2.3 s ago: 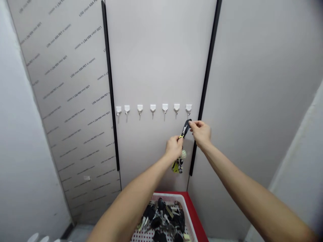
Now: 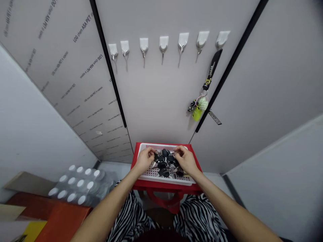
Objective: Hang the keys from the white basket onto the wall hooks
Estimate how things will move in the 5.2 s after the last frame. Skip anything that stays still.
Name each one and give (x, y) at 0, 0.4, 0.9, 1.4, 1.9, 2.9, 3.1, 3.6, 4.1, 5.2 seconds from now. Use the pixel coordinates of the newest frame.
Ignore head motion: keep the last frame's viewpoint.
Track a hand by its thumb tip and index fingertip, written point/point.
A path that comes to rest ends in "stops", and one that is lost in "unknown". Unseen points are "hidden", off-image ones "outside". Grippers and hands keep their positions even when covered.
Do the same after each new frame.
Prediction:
large bunch of black-headed keys: (166, 155) (164, 154) (163, 154) (170, 136) (193, 86) (195, 65) stops
left hand: (153, 157)/(156, 153) (156, 153)/(155, 148) (159, 150)/(159, 145) (172, 141)/(172, 131) (195, 87)/(195, 88) (174, 106)/(175, 109) (164, 139)/(165, 137) (162, 159)/(165, 151) (161, 150)/(160, 149) (165, 154)/(166, 153)
right hand: (176, 154)/(173, 153) (167, 157)/(162, 149) (169, 150)/(167, 153) (174, 129)/(172, 131) (202, 76)/(198, 80) (200, 84)/(195, 85) (176, 142)/(173, 142) (168, 158)/(162, 152) (171, 147)/(167, 147) (168, 152)/(166, 153)

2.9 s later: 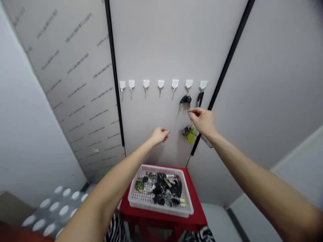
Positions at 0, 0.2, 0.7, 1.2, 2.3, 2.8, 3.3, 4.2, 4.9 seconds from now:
black-headed keys on a ring: hidden hidden (160, 178) (161, 175) (161, 181) (165, 151) (175, 107) (172, 103) (172, 103)
left hand: (169, 131)/(170, 133) (160, 161)/(161, 159) (157, 183)/(160, 174) (157, 172)/(155, 171) (160, 177)/(161, 176) (165, 153)/(166, 151) (172, 109)/(171, 107) (161, 158)/(162, 157) (156, 184)/(157, 174)
right hand: (188, 116)/(185, 116) (171, 164)/(168, 164) (163, 182)/(158, 174) (166, 170)/(162, 169) (163, 175)/(161, 176) (167, 144)/(166, 145) (180, 99)/(181, 99) (165, 161)/(162, 160) (166, 174)/(163, 173)

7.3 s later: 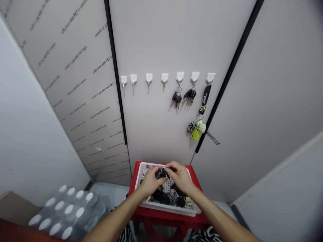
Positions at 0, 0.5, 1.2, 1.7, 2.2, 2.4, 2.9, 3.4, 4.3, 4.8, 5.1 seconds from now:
small black keys with silver clip: (162, 173) (168, 123) (164, 102) (167, 101) (164, 104) stops
silver and black keys with clip: hidden hidden hidden hidden hidden hidden (172, 194) (169, 188) (157, 177) (161, 175) (164, 176)
left hand: (165, 179)/(166, 170) (165, 123)/(168, 127) (159, 96)/(159, 96) (165, 94)/(163, 95) (161, 109)/(161, 110) (156, 129)/(157, 127) (164, 183)/(166, 181) (168, 193)/(170, 183) (158, 172)/(159, 172) (160, 176)/(160, 172) (164, 176)/(168, 172)
right hand: (166, 168)/(165, 170) (170, 115)/(170, 117) (164, 92)/(162, 92) (164, 87)/(165, 88) unknown

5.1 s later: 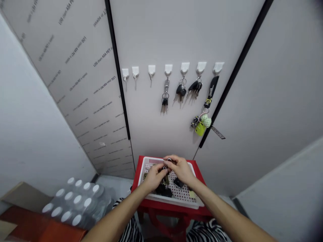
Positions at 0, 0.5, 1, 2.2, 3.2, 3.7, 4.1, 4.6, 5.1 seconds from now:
silver and black keys with clip: (167, 170) (162, 160) (152, 119) (150, 96) stops
car key fob with leather strap: (179, 182) (179, 182) (179, 182) (179, 182) (172, 173) (171, 179) (171, 164) (165, 156) (141, 118)
left hand: (168, 170)/(172, 166) (164, 154)/(167, 159) (155, 112)/(156, 118) (150, 121)/(151, 117) (164, 182)/(169, 178) (168, 173)/(170, 160) (167, 159)/(170, 155) (164, 156)/(164, 161) (144, 113)/(147, 113)
right hand: (166, 162)/(163, 161) (164, 146)/(162, 144) (153, 107)/(153, 104) (164, 130)/(160, 128) (178, 178)/(172, 171) (171, 165)/(169, 158) (173, 160)/(169, 150) (168, 150)/(167, 149) (141, 102)/(145, 100)

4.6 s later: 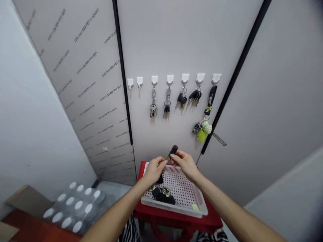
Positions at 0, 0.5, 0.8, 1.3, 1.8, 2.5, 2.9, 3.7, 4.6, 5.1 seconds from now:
car key fob with leather strap: (168, 161) (147, 124) (136, 104) (139, 110) (141, 107) stops
small bunch of dark keys: hidden hidden hidden hidden (157, 193) (164, 190) (166, 185) (162, 170) (161, 173) (158, 174)
black key with yellow tag: hidden hidden hidden hidden (170, 200) (170, 200) (170, 200) (170, 200) (170, 200) (168, 189)
left hand: (166, 161)/(167, 166) (148, 119)/(151, 120) (138, 97)/(141, 101) (140, 107)/(140, 108) (152, 176)/(156, 172) (162, 197)/(161, 188) (165, 194)/(165, 184) (161, 168)/(162, 167) (161, 167)/(162, 167) (158, 168)/(158, 170)
right hand: (170, 155)/(169, 154) (145, 109)/(148, 107) (136, 89)/(138, 88) (138, 100)/(139, 99) (161, 180)/(158, 176) (171, 189)/(167, 182) (172, 177)/(168, 175) (166, 176)/(161, 173) (164, 165)/(162, 166) (172, 184)/(170, 186)

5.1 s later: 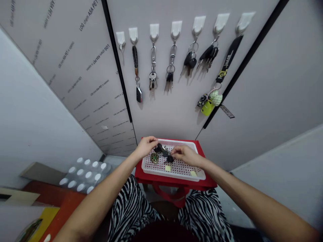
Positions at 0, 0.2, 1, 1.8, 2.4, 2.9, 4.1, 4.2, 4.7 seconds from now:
small bunch of dark keys: (159, 148) (160, 147) (164, 149) (170, 152) (170, 154) (170, 153) (153, 136) (147, 124) (111, 50)
black key with yellow tag: (170, 161) (170, 152) (169, 153) hidden hidden hidden (171, 169) hidden hidden
left hand: (159, 142)/(159, 145) (160, 142)/(160, 143) (164, 143)/(164, 145) (170, 150)/(169, 150) (169, 152)/(169, 155) (164, 153)/(166, 155) (154, 133)/(154, 132) (148, 123)/(148, 121) (111, 47)/(113, 50)
right hand: (174, 156)/(172, 158) (173, 147)/(172, 148) (170, 142)/(170, 146) (172, 149)/(171, 150) (171, 150)/(170, 152) (171, 150)/(170, 152) (154, 128)/(155, 132) (148, 116)/(149, 120) (116, 41)/(116, 43)

